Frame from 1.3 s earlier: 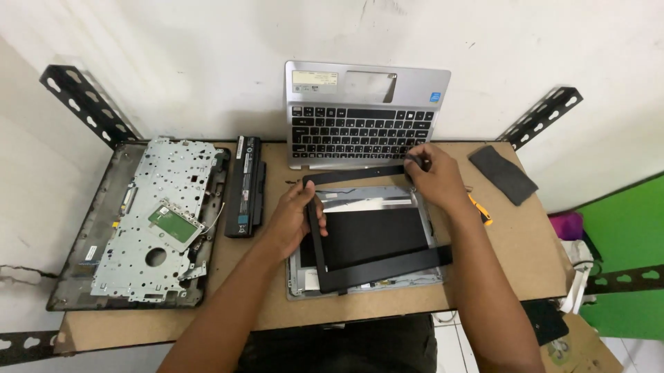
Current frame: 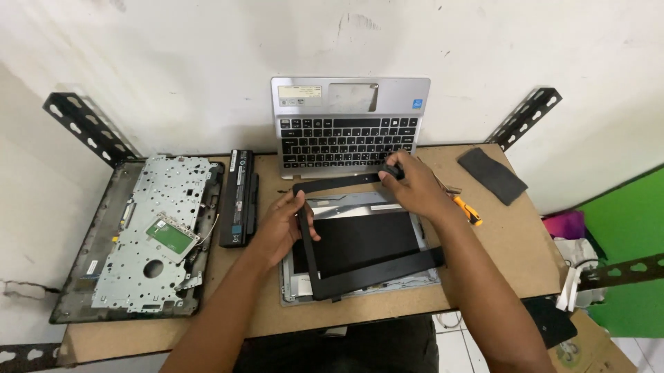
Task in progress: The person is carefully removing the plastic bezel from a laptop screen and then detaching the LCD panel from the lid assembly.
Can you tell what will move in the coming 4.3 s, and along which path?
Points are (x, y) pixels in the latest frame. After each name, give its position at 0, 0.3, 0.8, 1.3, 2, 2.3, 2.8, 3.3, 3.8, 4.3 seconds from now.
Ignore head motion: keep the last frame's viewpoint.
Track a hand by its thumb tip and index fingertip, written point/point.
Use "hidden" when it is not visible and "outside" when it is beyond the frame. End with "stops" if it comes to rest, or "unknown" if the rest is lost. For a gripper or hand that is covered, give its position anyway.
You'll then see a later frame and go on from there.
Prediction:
black plastic screen bezel: (368, 234) (368, 232) (363, 229) (348, 235) (360, 237) (359, 243) (356, 245) (350, 250) (346, 247) (346, 242)
small dark cleaning sponge: (394, 171) (399, 170) (397, 164) (384, 177) (390, 173) (384, 177) (385, 177) (359, 189) (403, 179) (433, 199)
left hand: (303, 194)/(313, 191) (301, 192)/(311, 188) (287, 182)/(296, 185) (289, 194)/(281, 175) (293, 206)/(287, 181) (301, 205)/(298, 183) (348, 195)/(347, 186) (342, 200)/(339, 194) (336, 203)/(336, 190) (333, 200)/(332, 185)
right hand: (380, 173)/(388, 169) (390, 173)/(400, 170) (385, 165)/(395, 163) (375, 176)/(387, 175) (380, 171)/(390, 172) (373, 177)/(384, 178) (374, 177)/(384, 176) (348, 192)/(350, 184) (391, 182)/(396, 173) (420, 197)/(429, 194)

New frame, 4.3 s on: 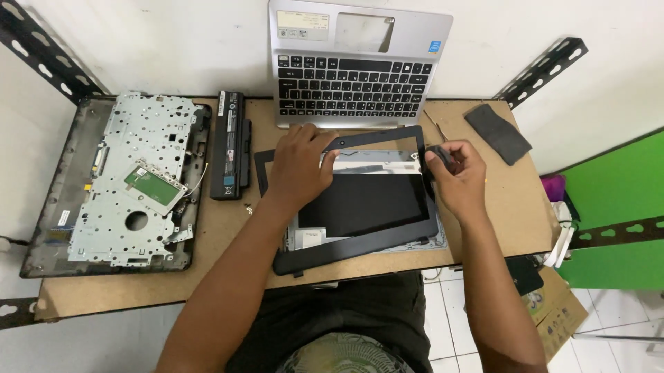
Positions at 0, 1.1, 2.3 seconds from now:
small dark cleaning sponge: (443, 156) (417, 221) (349, 248)
left hand: (337, 153)/(336, 136) (328, 147)/(326, 133) (324, 150)/(326, 138)
right hand: (430, 154)/(439, 150) (402, 217)/(408, 210) (345, 257)/(333, 249)

